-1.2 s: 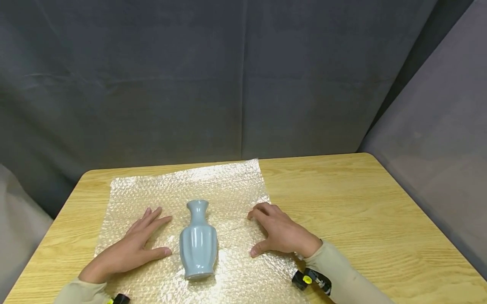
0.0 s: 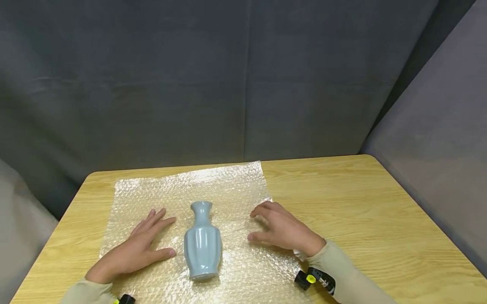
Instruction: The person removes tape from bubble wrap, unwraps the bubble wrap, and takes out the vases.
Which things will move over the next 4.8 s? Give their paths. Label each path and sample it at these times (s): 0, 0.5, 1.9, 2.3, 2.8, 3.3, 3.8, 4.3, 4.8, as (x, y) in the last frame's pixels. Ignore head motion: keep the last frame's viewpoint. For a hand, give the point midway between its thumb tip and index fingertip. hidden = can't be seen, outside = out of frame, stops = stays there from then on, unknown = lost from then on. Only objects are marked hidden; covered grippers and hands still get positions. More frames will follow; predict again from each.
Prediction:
right hand: (256, 226) (246, 220) (218, 216) (216, 216) (214, 215) (211, 215) (207, 222) stops

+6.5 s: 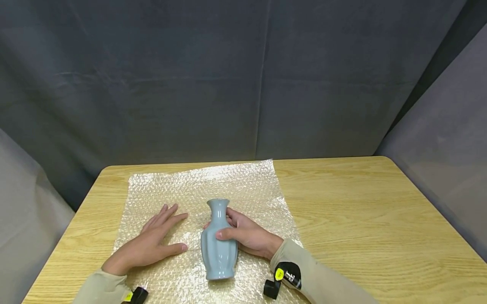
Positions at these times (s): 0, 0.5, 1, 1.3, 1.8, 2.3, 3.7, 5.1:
pale blue ceramic vase: (219, 241) (220, 241) (220, 241) (221, 241) (221, 241) (221, 242) (217, 248) (215, 251)
right hand: (221, 220) (222, 219) (223, 219) (224, 219) (224, 218) (224, 218) (217, 226) (214, 237)

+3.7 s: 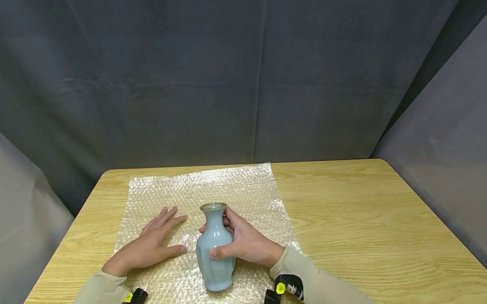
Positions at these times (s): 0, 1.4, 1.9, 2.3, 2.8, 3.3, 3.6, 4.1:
pale blue ceramic vase: (215, 249) (214, 251) (212, 255) (210, 257) (209, 259) (209, 260) stops
right hand: (216, 228) (212, 238) (211, 246) (210, 251) (206, 251) (203, 250) (203, 254) (205, 262)

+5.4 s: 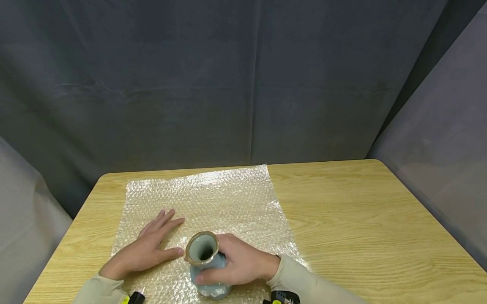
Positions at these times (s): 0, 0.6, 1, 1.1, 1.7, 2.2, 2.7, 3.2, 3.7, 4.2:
pale blue ceramic vase: (208, 266) (209, 266) (210, 267) (210, 267) (212, 264) (214, 261) (215, 257) (217, 252) (220, 247) (224, 240)
right hand: (200, 266) (201, 267) (203, 266) (203, 265) (204, 263) (205, 258) (208, 256) (210, 250) (212, 244) (217, 236)

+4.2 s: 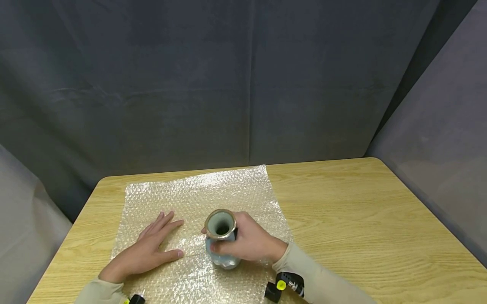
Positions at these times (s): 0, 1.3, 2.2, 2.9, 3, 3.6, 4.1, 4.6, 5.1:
pale blue ceramic vase: (223, 241) (231, 227) (237, 221) (241, 216) (241, 216) (246, 212) (249, 209) (253, 204) (257, 202)
right hand: (215, 237) (225, 221) (230, 215) (235, 210) (236, 209) (240, 204) (244, 201) (248, 195) (253, 191)

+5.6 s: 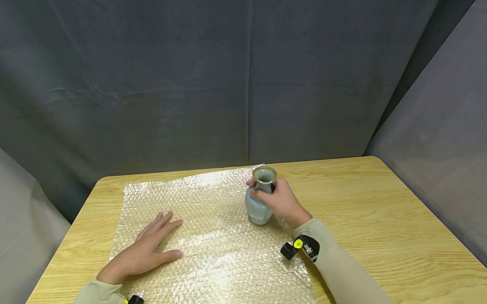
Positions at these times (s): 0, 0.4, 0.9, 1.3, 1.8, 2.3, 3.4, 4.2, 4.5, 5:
pale blue ceramic vase: (261, 198) (263, 196) (266, 194) (268, 193) (272, 190) (275, 188) (286, 183) (291, 181) stops
right hand: (257, 186) (259, 185) (262, 182) (265, 180) (269, 178) (273, 176) (284, 170) (291, 168) stops

